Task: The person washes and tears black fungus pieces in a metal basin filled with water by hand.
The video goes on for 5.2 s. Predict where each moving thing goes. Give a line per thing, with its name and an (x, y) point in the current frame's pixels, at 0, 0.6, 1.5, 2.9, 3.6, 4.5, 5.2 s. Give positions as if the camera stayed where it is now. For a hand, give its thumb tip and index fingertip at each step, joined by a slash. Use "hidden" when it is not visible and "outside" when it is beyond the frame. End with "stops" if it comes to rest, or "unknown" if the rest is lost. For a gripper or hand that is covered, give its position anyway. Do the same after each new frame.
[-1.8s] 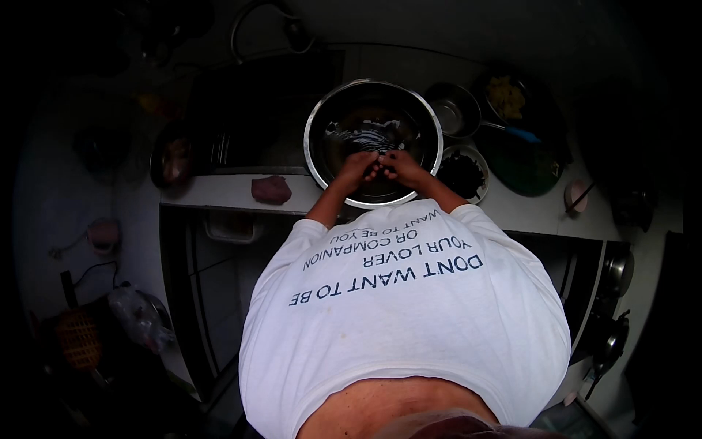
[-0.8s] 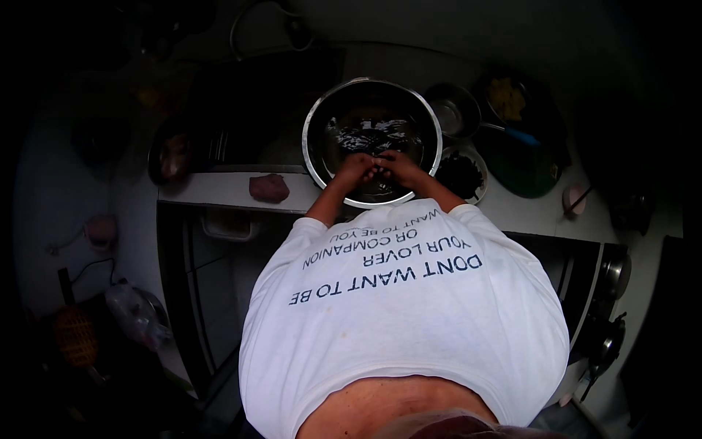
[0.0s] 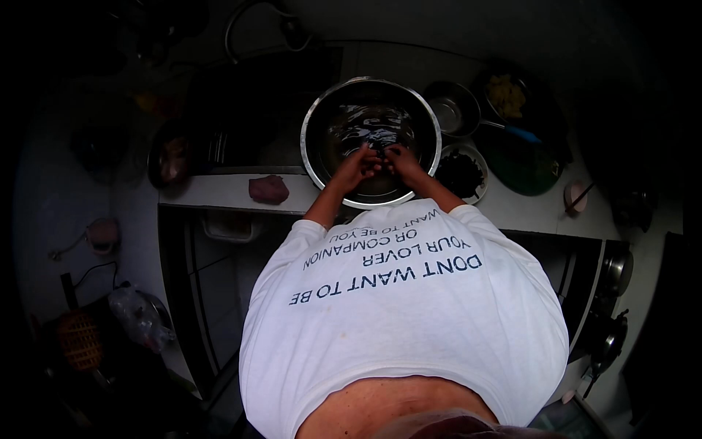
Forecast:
black fungus piece: (382, 157) (379, 156) (372, 156) (461, 148) hidden hidden hidden
left hand: (363, 144)/(377, 154) (345, 138)/(367, 141) (331, 139)/(352, 131) (364, 160)/(361, 152) (368, 163)/(369, 158) (365, 159)/(365, 154) (361, 161)/(359, 156)
right hand: (385, 151)/(384, 152) (383, 155)/(382, 154) (371, 152)/(371, 148) (453, 145)/(453, 142) (395, 155)/(394, 144) (376, 160)/(369, 157) (386, 152)/(384, 158)

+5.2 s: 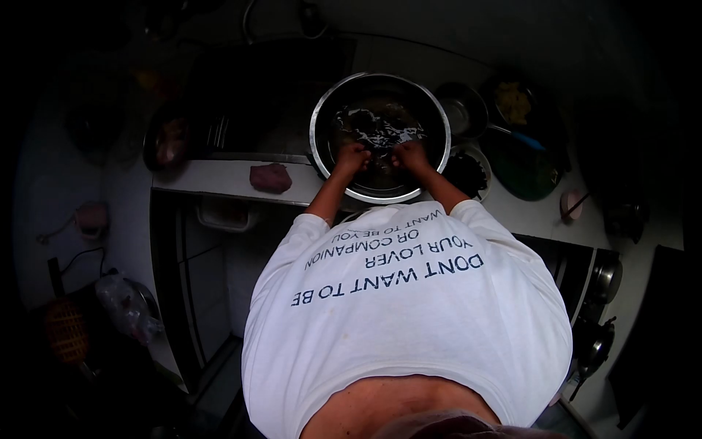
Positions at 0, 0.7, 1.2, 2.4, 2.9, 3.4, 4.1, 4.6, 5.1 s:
black fungus piece: (382, 157) (380, 150) hidden (387, 151) (399, 162) (464, 146) hidden hidden hidden
left hand: (369, 154)/(367, 149) (374, 154)/(377, 146) (374, 152)/(374, 146) (382, 159)/(383, 141) (360, 151)/(360, 139) (367, 165)/(371, 163) (383, 162)/(380, 159) (372, 150)/(370, 148) (375, 155)/(375, 149)
right hand: (395, 147)/(393, 153) (389, 149)/(384, 146) (387, 151)/(378, 147) (385, 156)/(380, 151) (395, 155)/(395, 152) (467, 148)/(464, 140) (432, 152)/(429, 140) (378, 165)/(378, 163) (379, 158)/(379, 151)

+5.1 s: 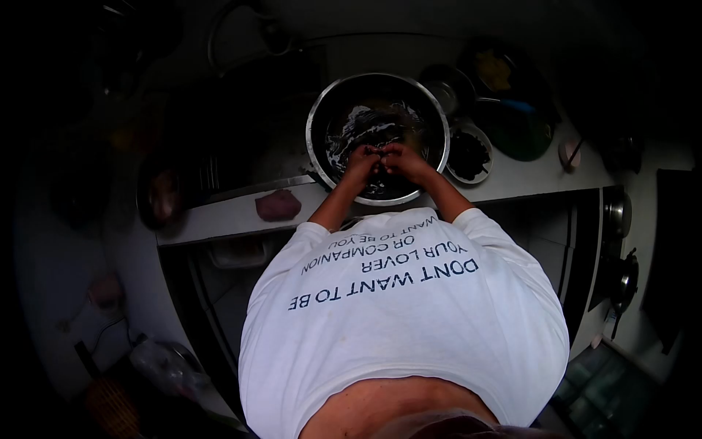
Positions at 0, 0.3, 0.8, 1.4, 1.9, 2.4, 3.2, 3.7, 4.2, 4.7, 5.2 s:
black fungus piece: (381, 154) (383, 155) (385, 154) (384, 156) (383, 157) (384, 153) (408, 145) (410, 148) (395, 157) (392, 154) (394, 151)
left hand: (378, 157)/(377, 151) (380, 158)/(382, 149) (375, 154)/(377, 149) (377, 153)/(377, 155) (381, 158)/(380, 152) (382, 156)/(380, 151) (380, 154)/(371, 137) (399, 153)/(398, 150) (392, 156)/(392, 155) (388, 155)/(386, 149) (391, 153)/(389, 147)
right hand: (384, 159)/(381, 152) (389, 151)/(387, 152) (387, 150)/(386, 148) (385, 153)/(387, 153) (385, 164)/(384, 160) (389, 151)/(384, 149) (412, 140)/(408, 137) (417, 147)/(416, 144) (401, 154)/(399, 152) stops

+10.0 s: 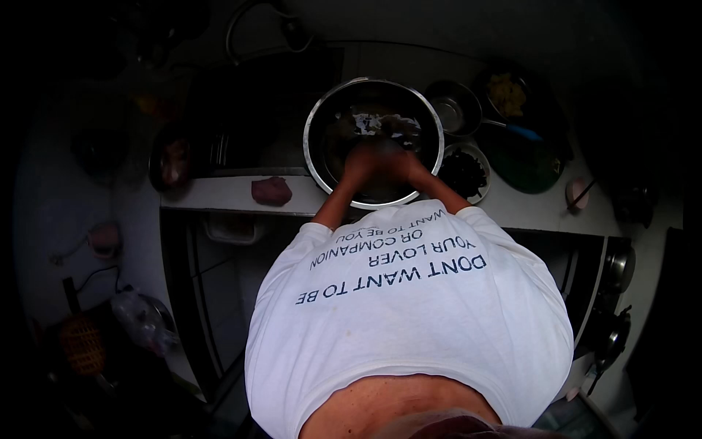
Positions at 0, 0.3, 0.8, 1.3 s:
black fungus piece: (382, 165) (380, 165) (383, 151) (374, 147)
left hand: (373, 159)/(375, 155) (371, 162)/(373, 160) (354, 139)/(377, 140) (338, 139)/(359, 136)
right hand: (389, 160)/(385, 163) (387, 165)/(384, 166) (375, 158)/(383, 148) (372, 148)/(372, 142)

